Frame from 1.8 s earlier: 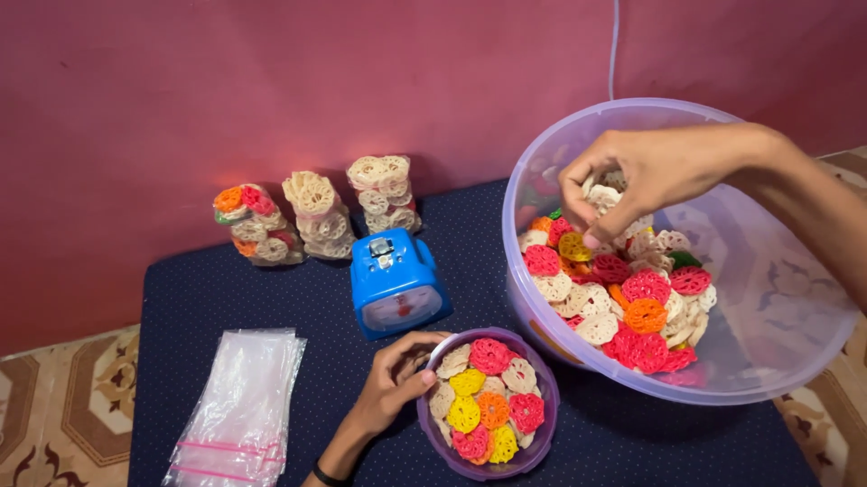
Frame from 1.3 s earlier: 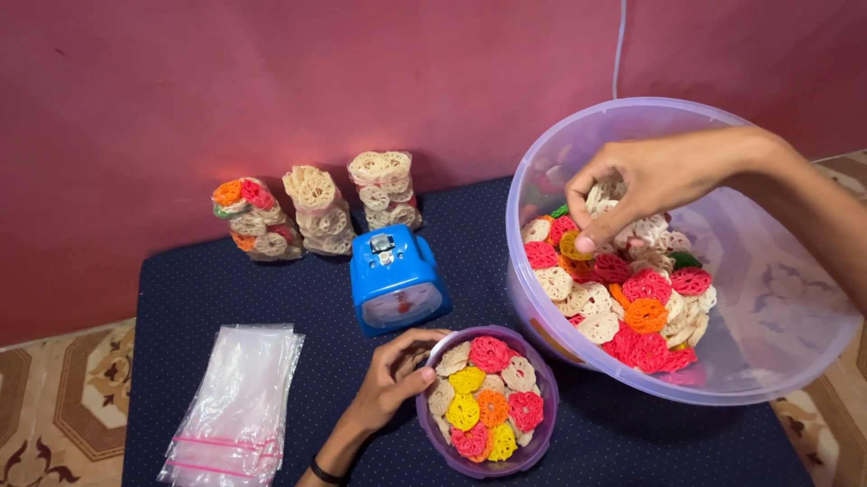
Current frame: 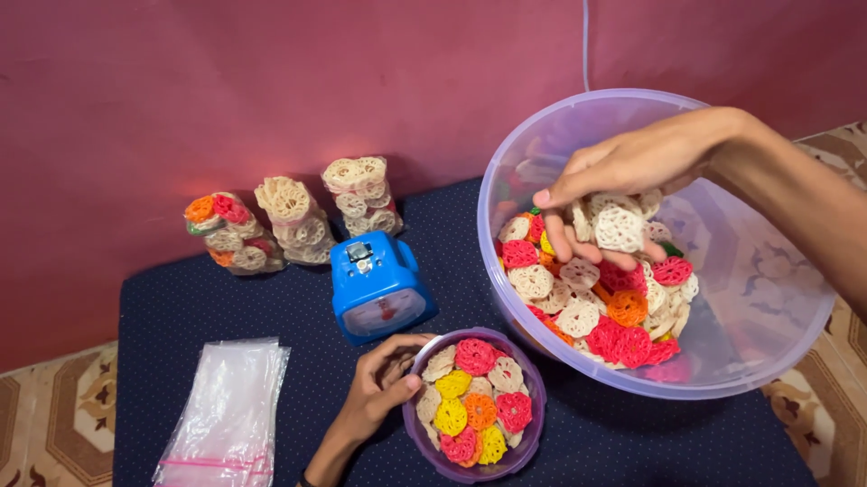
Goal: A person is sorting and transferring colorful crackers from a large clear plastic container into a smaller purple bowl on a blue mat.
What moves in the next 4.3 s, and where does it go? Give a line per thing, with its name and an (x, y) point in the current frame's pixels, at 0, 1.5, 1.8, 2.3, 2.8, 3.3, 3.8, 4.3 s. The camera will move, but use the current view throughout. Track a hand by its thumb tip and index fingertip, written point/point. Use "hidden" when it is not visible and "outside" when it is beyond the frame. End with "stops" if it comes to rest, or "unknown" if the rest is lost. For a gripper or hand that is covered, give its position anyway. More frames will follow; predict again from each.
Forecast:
handful of cream crackers: (614, 221) (596, 202) (589, 201) (589, 206) (590, 205) (609, 214) hidden hidden
right hand: (535, 208)/(574, 270) (522, 175)/(545, 247) (527, 186)/(537, 239) (538, 193)/(536, 239) (545, 193)/(553, 245) (552, 218)/(586, 248) (538, 197)/(569, 228) (619, 214)/(565, 224)

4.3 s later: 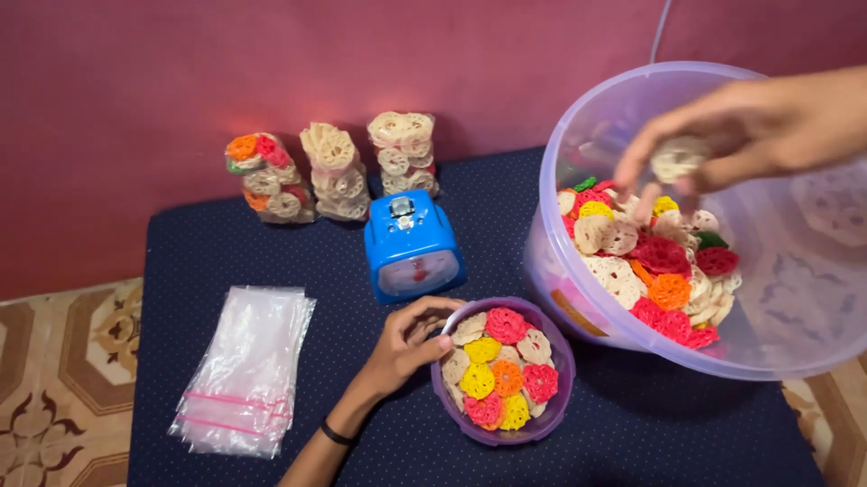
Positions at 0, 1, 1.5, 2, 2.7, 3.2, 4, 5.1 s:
round cream cracker: (677, 160) hidden hidden hidden hidden hidden hidden (564, 369)
right hand: (683, 185)/(621, 192) (654, 422)/(559, 371) (564, 379)/(533, 371) (575, 380)/(516, 346) (554, 358)/(538, 351) (557, 351)/(530, 335) (559, 379)/(552, 375) (577, 393)/(600, 393)

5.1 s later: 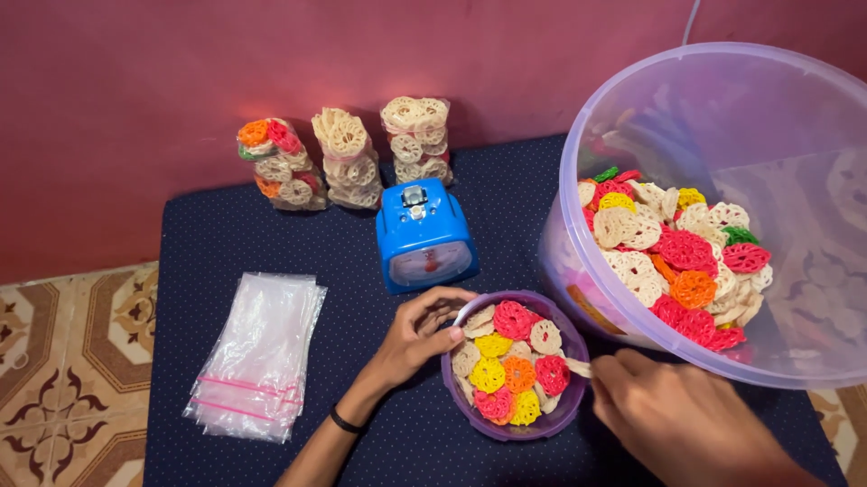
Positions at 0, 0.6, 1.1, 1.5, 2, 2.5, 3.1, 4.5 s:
round cream cracker: (578, 367) (565, 356) (554, 347) (546, 341) (542, 337) hidden hidden hidden
right hand: (592, 392)/(616, 393) (573, 361)/(555, 332) (566, 344)/(550, 331) (603, 398)/(569, 355) (582, 365)/(570, 349) (550, 373)/(506, 330) (529, 364)/(484, 322) (529, 347)/(494, 319)

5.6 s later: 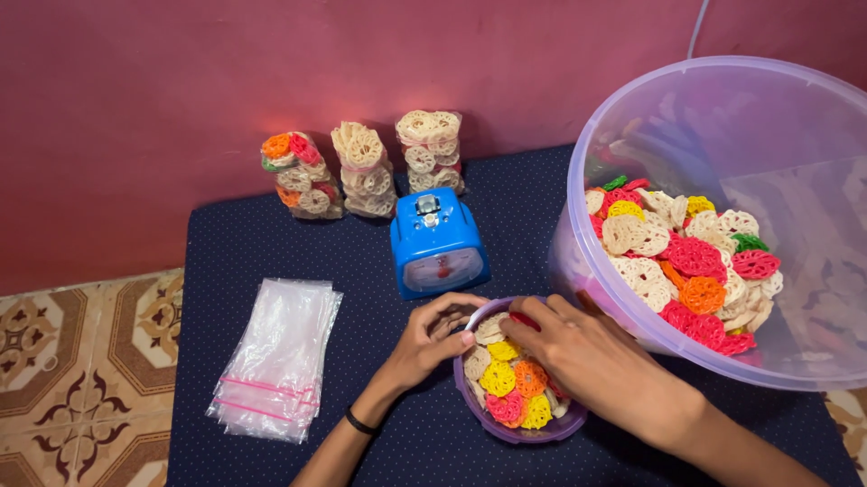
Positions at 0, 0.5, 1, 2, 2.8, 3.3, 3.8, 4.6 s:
right hand: (553, 359)/(502, 326) (560, 375)/(501, 325) (539, 405)/(514, 365) (547, 416)/(521, 368) (550, 429)/(526, 381) outside/(647, 470) unknown

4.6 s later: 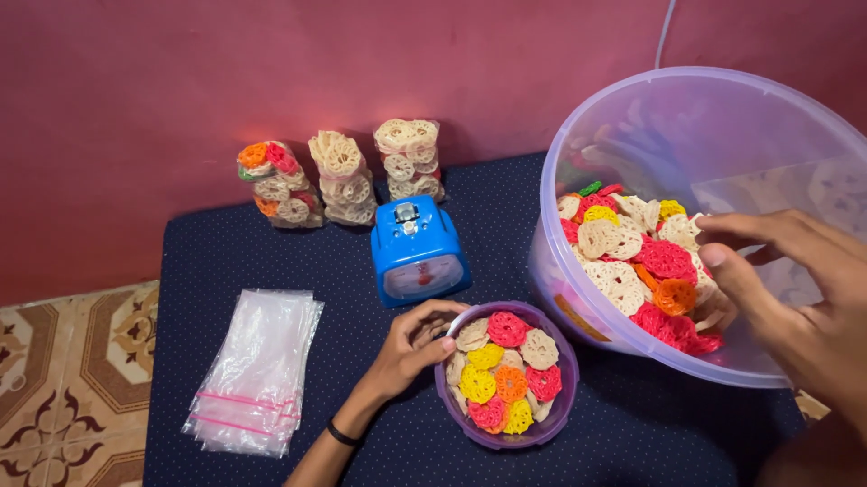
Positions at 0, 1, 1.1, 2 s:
right hand: (706, 254)/(699, 223) (695, 259)/(686, 238) stops

